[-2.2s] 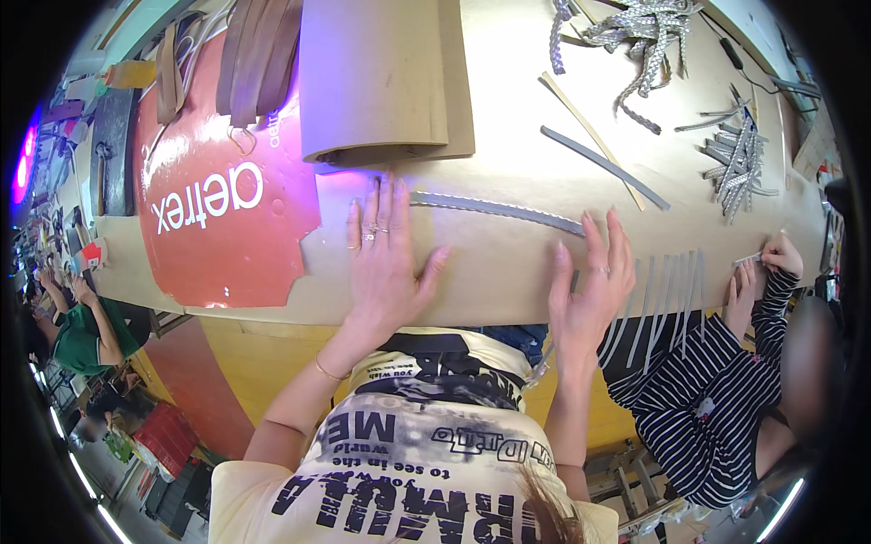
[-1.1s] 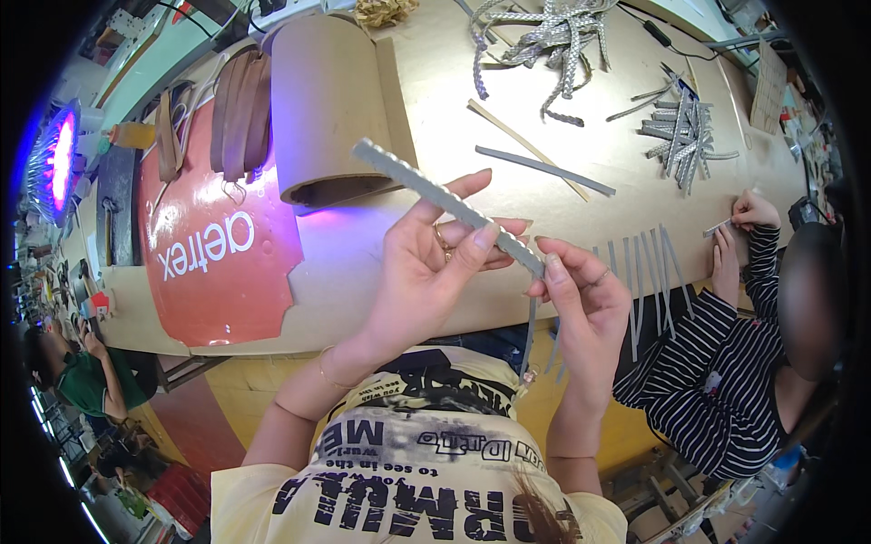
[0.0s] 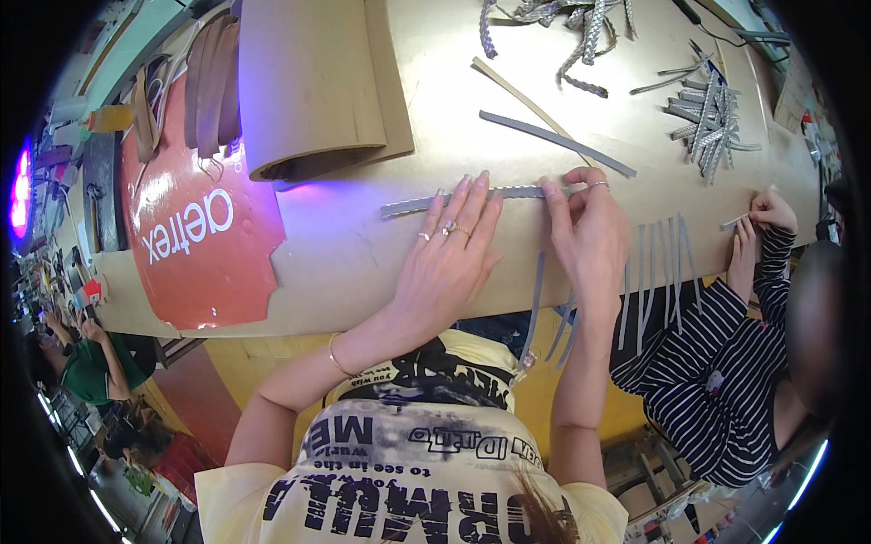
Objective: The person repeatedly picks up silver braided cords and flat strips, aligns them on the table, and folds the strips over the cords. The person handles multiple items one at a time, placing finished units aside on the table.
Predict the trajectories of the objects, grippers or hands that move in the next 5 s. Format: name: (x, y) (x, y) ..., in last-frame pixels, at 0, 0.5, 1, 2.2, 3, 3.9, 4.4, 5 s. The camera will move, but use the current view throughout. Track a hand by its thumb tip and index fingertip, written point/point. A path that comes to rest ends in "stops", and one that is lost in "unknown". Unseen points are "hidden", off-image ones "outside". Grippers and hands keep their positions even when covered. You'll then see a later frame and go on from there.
silver braided cord with gray backing: (495, 193) (494, 196) (534, 192) (537, 267) (549, 255) (728, 163) hidden hidden
left hand: (492, 257)/(493, 200) (488, 238)/(488, 188) (493, 227)/(499, 213) (469, 357)/(503, 329) (466, 347)/(506, 304) (438, 227)/(456, 211) (518, 456)/(545, 475) (515, 372)/(546, 358)
right hand: (554, 185)/(567, 186) (550, 201)/(558, 190) (570, 193)/(544, 174) (555, 186)/(539, 231) (598, 165)/(575, 197) (712, 213)/(715, 197) (581, 167)/(588, 151) (559, 148)/(571, 136)

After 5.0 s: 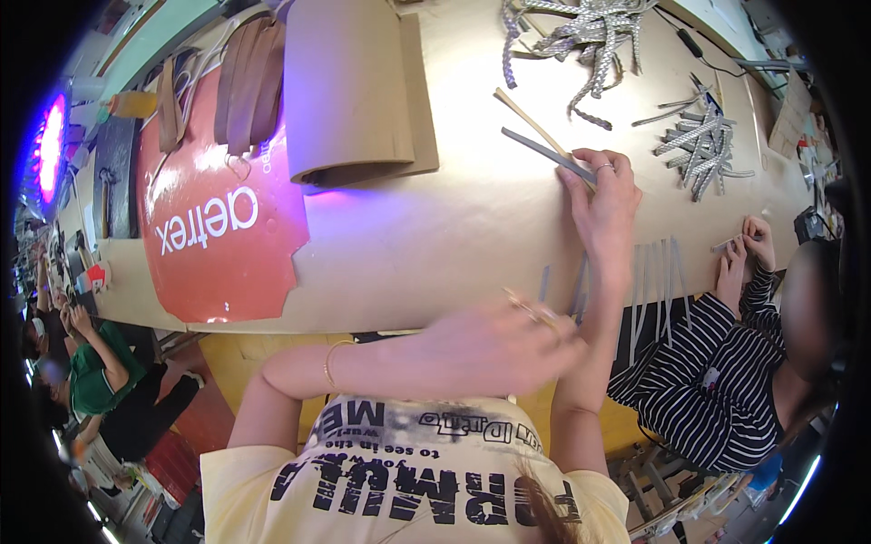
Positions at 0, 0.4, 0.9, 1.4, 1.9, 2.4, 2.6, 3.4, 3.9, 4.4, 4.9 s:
flat gray strip: (558, 158) (558, 158) (574, 163) (593, 99) stops
flat tan strip: (542, 132) (542, 132) (543, 133) (574, 87) stops
silver braided cord: (582, 92) (582, 92) (583, 94) (532, 160) (519, 191) (521, 226) (514, 269) (535, 197) (534, 195) (517, 221) (521, 231)
flat gray strip: (543, 288) (543, 288) (543, 288) (543, 288) (543, 288) (543, 288) (543, 288) (543, 288) (542, 301) (548, 310) (485, 238)
left hand: (535, 362)/(563, 347) (479, 268)/(501, 238) (560, 226)/(571, 171) (507, 175)/(511, 164) (501, 224)/(514, 188) (492, 230)/(493, 217) (469, 257)/(470, 260) (486, 205)/(482, 205) (488, 251)/(500, 203) (490, 280)/(501, 225) (458, 234)/(481, 224)
right hand: (568, 168)/(578, 158) (584, 120)/(606, 117) (596, 61)/(607, 80) (597, 200)/(599, 187) (561, 218)/(552, 201) (542, 248)/(543, 243) (554, 276)/(550, 301) (619, 217)/(619, 235) (532, 315)/(546, 318) (550, 328)/(554, 323) (494, 264)/(493, 267)

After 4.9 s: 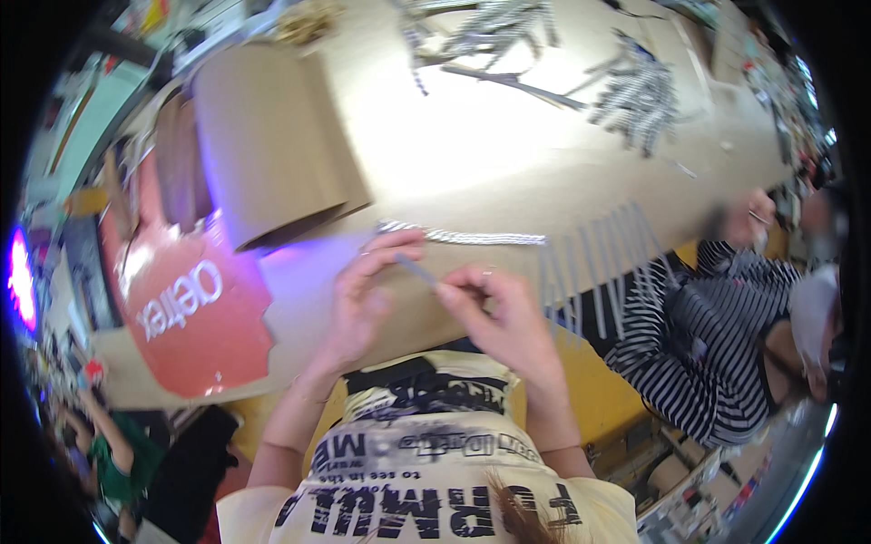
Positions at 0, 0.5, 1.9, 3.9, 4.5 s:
flat gray strip: (422, 273) (436, 276) (401, 220) (376, 223) (428, 170)
silver braided cord: hidden (605, 148) (605, 148) (590, 160) (602, 158)
thin gray backing strip: hidden hidden (610, 151) (585, 162) (603, 156)
left hand: (392, 278)/(418, 256) (429, 273)/(425, 239) (390, 270)/(386, 231) (602, 225)/(615, 183) (457, 209)/(457, 152)
right hand: (440, 293)/(441, 294) (452, 285)/(459, 281) (411, 224)/(408, 226) (382, 239)/(388, 239) (434, 181)/(421, 194)

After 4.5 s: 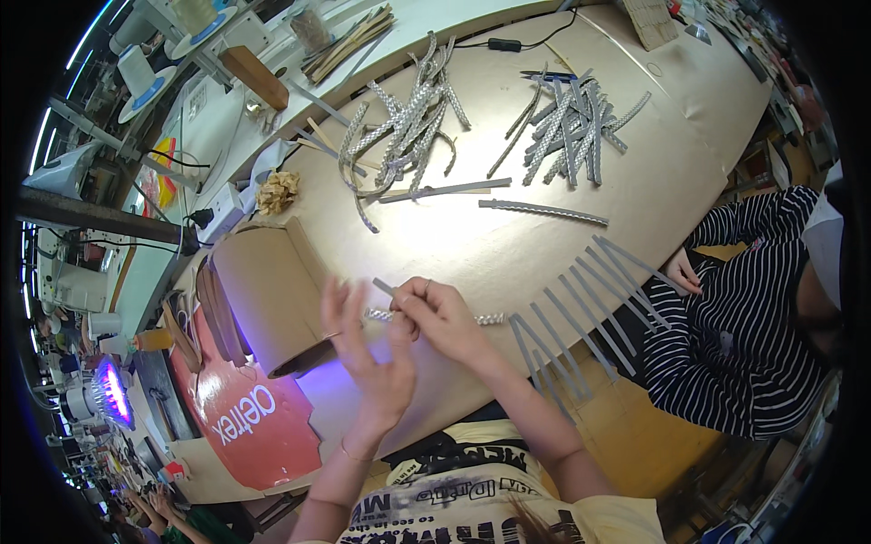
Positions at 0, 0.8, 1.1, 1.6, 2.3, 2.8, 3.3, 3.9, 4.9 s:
silver braided cord: (433, 318) (411, 275) stops
flat gray strip: (391, 290) (401, 374) (394, 388) (384, 449) (377, 453) (413, 437) (423, 415) (401, 389) (377, 450)
silver braided cord: (544, 209) (544, 209) (544, 209) (546, 207) (455, 306) (413, 312) (428, 342) (423, 357) (439, 396)
thin gray backing strip: (544, 207) (544, 207) (544, 207) (546, 204) (458, 306) (416, 311) (431, 340) (421, 363) hidden
left hand: (407, 317)/(386, 279) (417, 309)/(401, 265) (391, 296)/(378, 259) (391, 375)/(393, 336) (374, 347)/(386, 319) (411, 348)/(423, 323) (416, 344)/(436, 334) (372, 336)/(391, 335) (443, 411)/(444, 380)
right hand: (399, 296)/(395, 308) (377, 376)/(392, 374) (369, 394)/(399, 391) (587, 203)/(598, 237) (451, 276)/(459, 284) (406, 304)/(417, 251) (398, 296)/(401, 288) (434, 362)/(442, 359) (483, 376)/(479, 362)

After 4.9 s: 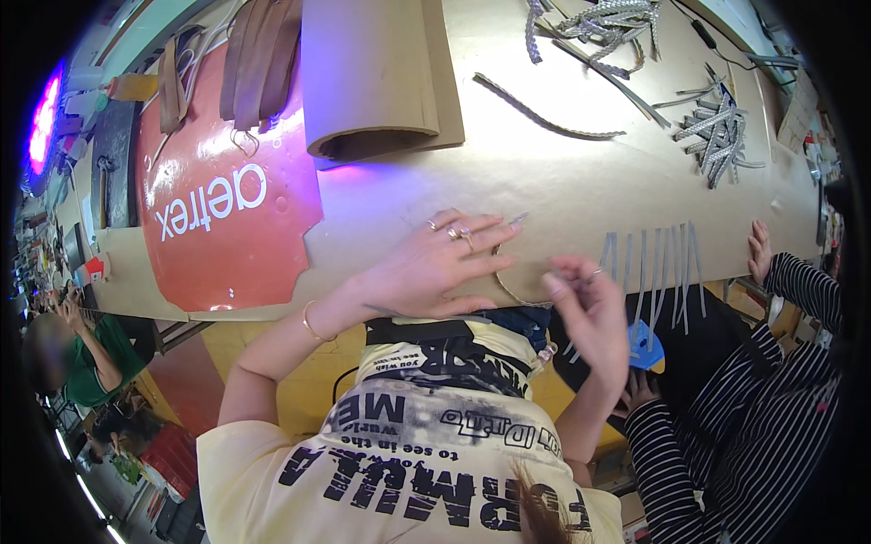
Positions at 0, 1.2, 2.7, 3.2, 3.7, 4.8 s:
flat gray strip: (378, 310) (448, 289) (505, 268) (505, 271) (515, 270) (504, 221)
silver braided cord: (498, 276) (540, 216) (515, 232) (514, 229) (509, 225) (510, 219)
left hand: (485, 294)/(508, 260) (505, 184)/(531, 155) (468, 269)/(488, 227) (474, 276)/(485, 223) (477, 265)/(486, 219) (459, 266)/(451, 221)
right hand: (551, 279)/(549, 261) (460, 298)/(467, 266) (519, 277)/(526, 277) (521, 281)/(524, 282) (532, 280)/(535, 284) (479, 208)/(484, 214)

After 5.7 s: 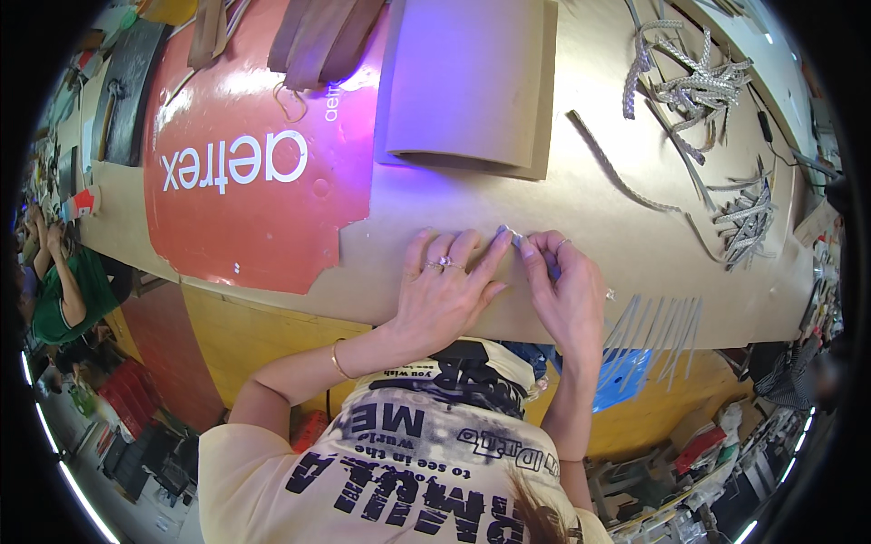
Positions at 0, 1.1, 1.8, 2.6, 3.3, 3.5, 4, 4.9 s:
silver braided cord: (551, 262) (540, 250) (537, 249) (547, 254) (541, 250) (550, 258) (544, 254) (542, 253)
left hand: (493, 285)/(506, 236) (482, 279)/(498, 231) (482, 282)/(504, 233) (503, 300)/(524, 242) (510, 302)/(548, 258) (510, 303)/(545, 256) (508, 303)/(551, 262) (516, 315)/(533, 256)
right hand: (529, 243)/(529, 250) (554, 261)/(560, 273) (552, 258)/(562, 272) (565, 264)/(568, 276) (565, 264)/(571, 277) (581, 278)/(585, 291) (580, 280)/(584, 288) (565, 274)/(570, 282)

